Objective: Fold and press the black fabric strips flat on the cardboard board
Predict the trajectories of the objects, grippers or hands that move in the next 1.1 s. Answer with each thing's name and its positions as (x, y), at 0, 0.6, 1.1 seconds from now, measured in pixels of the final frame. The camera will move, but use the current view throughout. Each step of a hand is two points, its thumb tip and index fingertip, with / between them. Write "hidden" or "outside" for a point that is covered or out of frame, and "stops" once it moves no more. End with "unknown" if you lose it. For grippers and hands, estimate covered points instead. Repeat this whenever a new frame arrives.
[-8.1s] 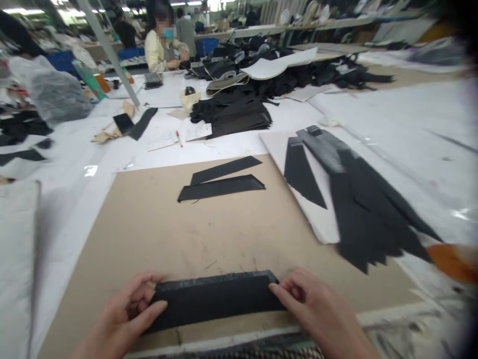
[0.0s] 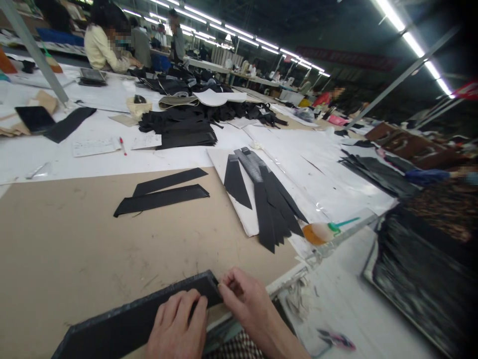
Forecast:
right hand: (223, 285)/(222, 291) (224, 302)/(214, 290) (221, 296)/(212, 282)

